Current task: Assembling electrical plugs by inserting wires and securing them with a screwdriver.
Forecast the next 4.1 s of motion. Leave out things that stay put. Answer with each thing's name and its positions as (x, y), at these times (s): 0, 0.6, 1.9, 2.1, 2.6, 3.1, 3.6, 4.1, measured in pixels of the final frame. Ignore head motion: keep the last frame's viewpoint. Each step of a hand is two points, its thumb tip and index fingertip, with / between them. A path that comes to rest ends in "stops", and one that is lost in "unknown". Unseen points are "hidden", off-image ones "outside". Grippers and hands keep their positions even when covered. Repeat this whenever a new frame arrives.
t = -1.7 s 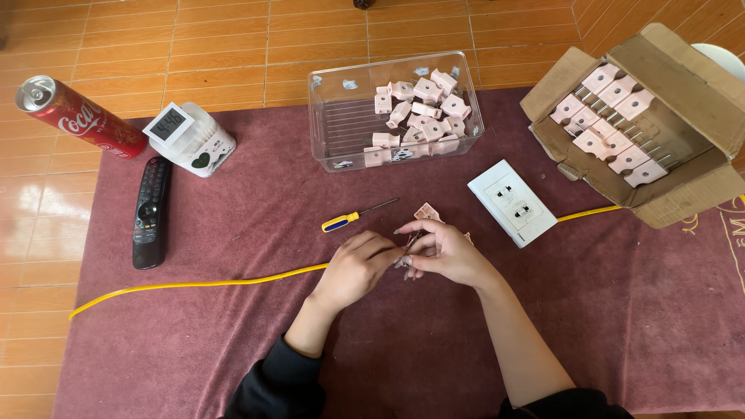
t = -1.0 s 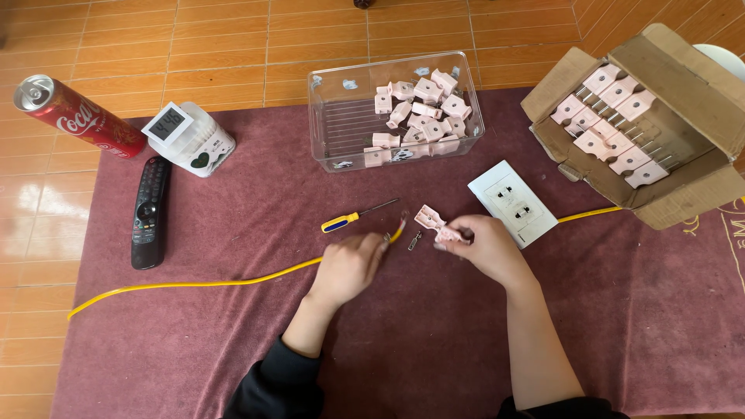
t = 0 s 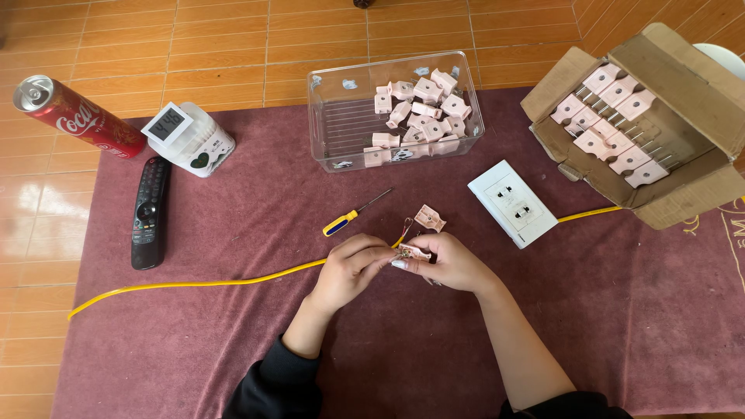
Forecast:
yellow-handled screwdriver: (353, 214) (354, 213) (385, 237) (386, 235) (384, 238) (383, 237) (383, 238) (377, 230)
pink plug body half: (413, 253) (428, 227) (443, 219) (444, 218) (442, 219) (441, 220) (442, 214) (421, 232)
metal plug prong: (402, 250) (413, 217) (434, 204) (435, 203) (432, 206) (430, 208) (438, 200) (415, 221)
left hand: (389, 253)/(396, 253) (354, 231)/(355, 206) (387, 247)/(391, 234) (378, 241)/(387, 228) (378, 240)/(376, 214) (381, 243)/(387, 227) (387, 245)/(383, 236) (382, 235)/(378, 232)
right hand: (404, 262)/(403, 263) (419, 228)/(416, 237) (432, 214)/(446, 239) (433, 215)/(448, 239) (432, 217)/(447, 240) (428, 221)/(446, 241) (434, 214)/(431, 221) (416, 230)/(415, 238)

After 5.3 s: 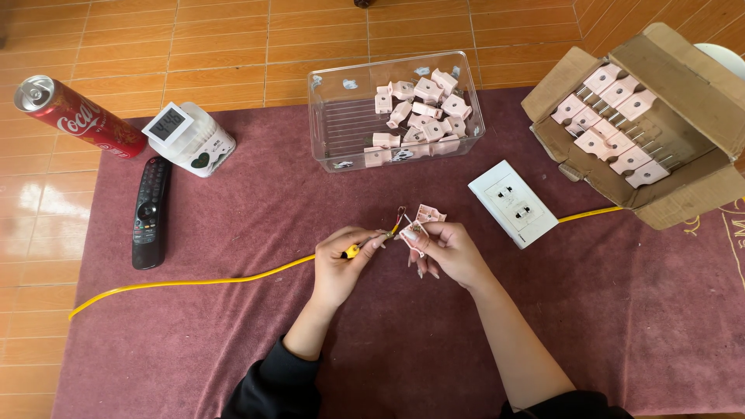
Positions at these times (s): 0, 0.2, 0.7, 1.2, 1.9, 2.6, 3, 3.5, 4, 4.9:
yellow-handled screwdriver: (354, 249) (359, 252) (364, 248) (373, 252) (391, 242) (386, 242) stops
pink plug body half: (414, 237) (411, 245) (410, 252) (407, 266) (444, 213) (442, 214) stops
metal plug prong: (409, 221) (403, 229) (398, 237) (419, 221) (448, 198) hidden hidden hidden hidden (443, 201)
metal plug prong: (390, 236) (392, 243) (395, 252) (398, 259) (456, 202) hidden hidden hidden hidden (452, 203)
left hand: (380, 240)/(383, 234) (384, 246)/(387, 240) (389, 253)/(389, 249) (395, 258)/(391, 251) (389, 252)/(390, 238) (377, 243)/(384, 240) (382, 243)/(390, 233) (378, 237)/(379, 217) (385, 245)/(392, 235) (390, 249)/(391, 223)
right hand: (412, 233)/(410, 245) (412, 235)/(409, 252) (406, 243)/(401, 255) (402, 272)/(402, 274) (437, 214)/(440, 207) (435, 216)/(438, 209) (437, 216)/(438, 208) (436, 216)/(438, 206) (435, 216)/(438, 207) (432, 218)/(433, 215)

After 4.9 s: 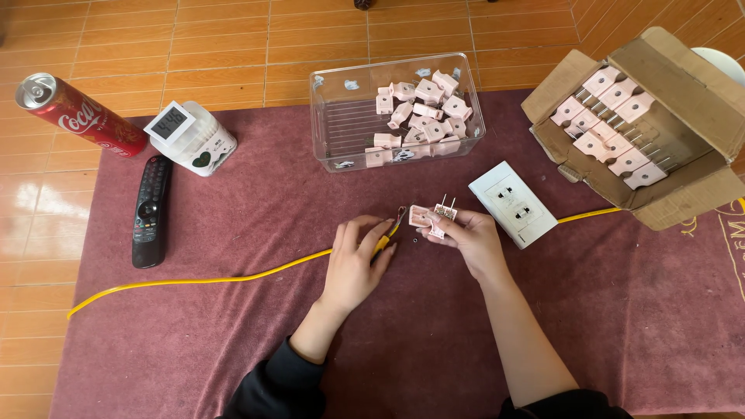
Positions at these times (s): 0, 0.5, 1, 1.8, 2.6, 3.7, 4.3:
yellow-handled screwdriver: (384, 240) (388, 255) stops
pink plug body half: (442, 220) (420, 243) (426, 231) (422, 234) (413, 245) (409, 245) (400, 283)
pink plug cover half: (420, 216) (405, 245) (398, 236) (400, 245) (405, 246) (404, 243) (400, 279)
metal plug prong: (443, 201) (434, 206) (424, 211) (419, 216) hidden hidden hidden
metal plug prong: (453, 204) (443, 207) (432, 211) (428, 216) hidden hidden hidden
left hand: (391, 249)/(392, 223) (398, 258)/(401, 239) (399, 254)/(398, 246) (401, 263)/(395, 239) (403, 263)/(404, 233) (394, 254)/(385, 217) (391, 284)/(401, 262)
right hand: (433, 218)/(434, 216) (419, 240)/(410, 240) (421, 225)/(411, 228) (412, 235)/(408, 229) (403, 255)/(400, 236) (403, 249)/(393, 243) (406, 271)/(396, 280)

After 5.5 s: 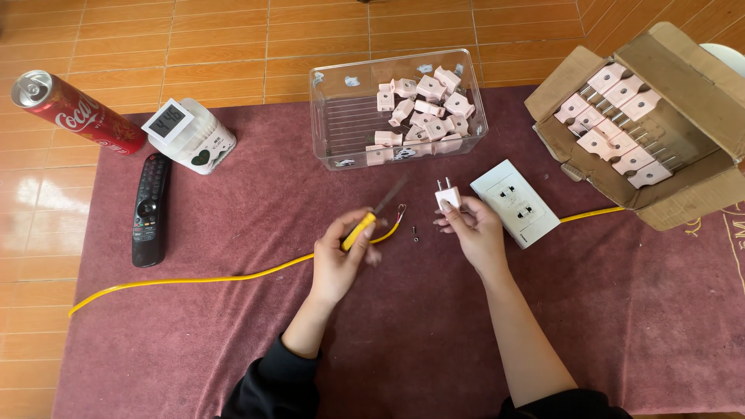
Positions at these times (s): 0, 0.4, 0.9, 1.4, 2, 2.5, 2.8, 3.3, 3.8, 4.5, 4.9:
yellow-handled screwdriver: (370, 218) (374, 236) (373, 233) (378, 236) (378, 235) (374, 240) (376, 242) (375, 246) (371, 239) (365, 235) (368, 229)
pink plug body half: (448, 201) (445, 204) (438, 209) (430, 216) (430, 217) (444, 204) (445, 206) (446, 206) (436, 214) (422, 224) (449, 202)
pink plug cover half: (448, 199) (445, 202) (438, 208) (430, 213) (430, 215) (444, 203) (445, 205) (446, 205) (436, 213) (422, 223) (449, 201)
metal plug prong: (439, 185) (439, 188) (433, 193) (423, 198) (423, 197) (433, 186) (434, 188) (440, 187) (426, 197) (415, 205) (448, 184)
metal plug prong: (448, 183) (448, 187) (441, 192) (431, 197) (432, 196) (443, 183) (444, 184) (450, 185) (436, 195) (423, 203) (457, 185)
small screw: (414, 229) (414, 229) (425, 217) hidden hidden hidden hidden hidden hidden hidden hidden
left hand: (373, 231)/(369, 211) (379, 236)/(377, 231) (365, 231)/(372, 227) (372, 236)/(376, 228) (370, 233)/(376, 229) (367, 233)/(373, 237) (371, 234)/(376, 239) (371, 235)/(376, 245) (363, 229)/(370, 237) (352, 225)/(362, 232) (362, 230)/(367, 224)
right hand: (444, 206)/(446, 204) (441, 211)/(445, 205) (433, 222)/(438, 211) (430, 227)/(430, 219) (433, 219)/(431, 217) (447, 205)/(442, 205) (453, 201)/(442, 207) (445, 207)/(442, 205) (437, 216)/(434, 213) (426, 225)/(416, 224) (444, 207)/(445, 202)

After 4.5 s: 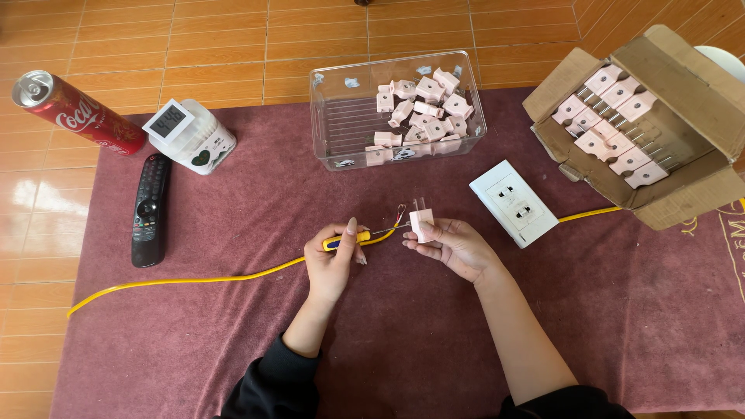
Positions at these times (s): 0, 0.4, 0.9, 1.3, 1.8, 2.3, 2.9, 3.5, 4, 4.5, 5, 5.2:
yellow-handled screwdriver: (365, 235) (369, 228) (388, 241) (389, 247) (385, 237) (385, 235) (386, 235) (390, 237) (383, 230) (389, 241) stops
pink plug body half: (423, 225) (449, 203) (439, 205) (434, 207) (435, 205) (436, 204) (433, 206) (435, 207) (453, 199) (454, 204) stops
pink plug cover half: (423, 223) (449, 202) (439, 204) (434, 209) (433, 206) (434, 205) (430, 207) (433, 208) (453, 199) (451, 204) stops
metal plug prong: (416, 205) (448, 184) (437, 187) (430, 192) hidden hidden hidden hidden (449, 178) hidden hidden hidden
metal plug prong: (424, 204) (458, 185) (446, 188) (439, 193) hidden hidden hidden hidden (458, 178) hidden hidden hidden
left hand: (353, 225)/(363, 232) (362, 230)/(368, 224) (386, 250)/(389, 238) (387, 253)/(390, 245) (381, 242)/(381, 218) (388, 242)/(382, 216) (380, 240)/(388, 228) (387, 248)/(400, 240) (379, 240)/(392, 235) (388, 248)/(392, 235) (390, 252)/(396, 240) (389, 252)/(395, 240)
right hand: (426, 225)/(417, 224) (444, 208)/(446, 202) (434, 218)/(437, 206) (432, 224)/(438, 212) (430, 218)/(441, 200) (431, 219)/(442, 201) (428, 219)/(439, 206) (430, 220)/(439, 204) (454, 205)/(451, 199) (464, 204)/(448, 202) (468, 211)/(438, 208) (469, 212)/(441, 209)

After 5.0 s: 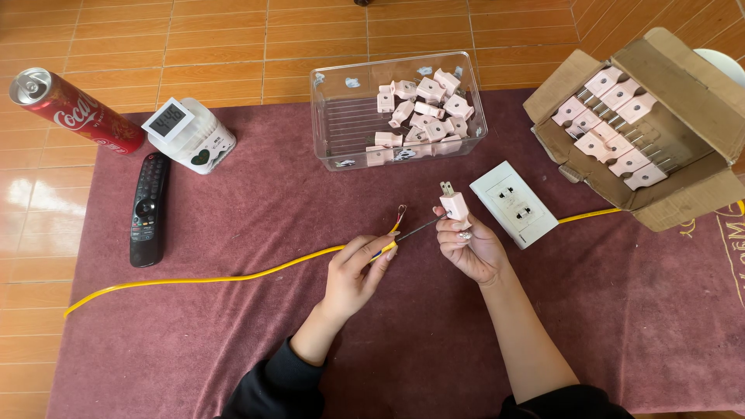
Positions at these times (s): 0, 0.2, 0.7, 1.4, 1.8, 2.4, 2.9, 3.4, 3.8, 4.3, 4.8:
pink plug body half: (456, 207) (457, 207) (456, 208) (457, 209) (457, 211) (451, 212) (453, 199) (446, 204) (446, 203) (442, 203) (440, 203)
pink plug cover half: (452, 208) (452, 208) (452, 210) (452, 210) (453, 212) (447, 213) (452, 200) (444, 206) (445, 206) (440, 204) (436, 204)
left hand: (390, 252)/(397, 239) (389, 252)/(396, 239) (389, 254)/(396, 241) (389, 255)/(396, 242) (388, 255)/(397, 244) (390, 249)/(395, 235) (393, 258)/(398, 242) (382, 242)/(388, 260) (389, 253)/(390, 254) (392, 249)/(398, 238) (379, 240)/(382, 218)
right hand: (468, 211)/(438, 207) (469, 212)/(441, 209) (469, 212)/(442, 210) (470, 214)/(444, 211) (470, 215)/(443, 213) (461, 212)/(444, 212) (449, 215)/(454, 204) (441, 217)/(451, 206) (439, 218)/(450, 206) (437, 215)/(450, 205) (437, 213)/(447, 199)

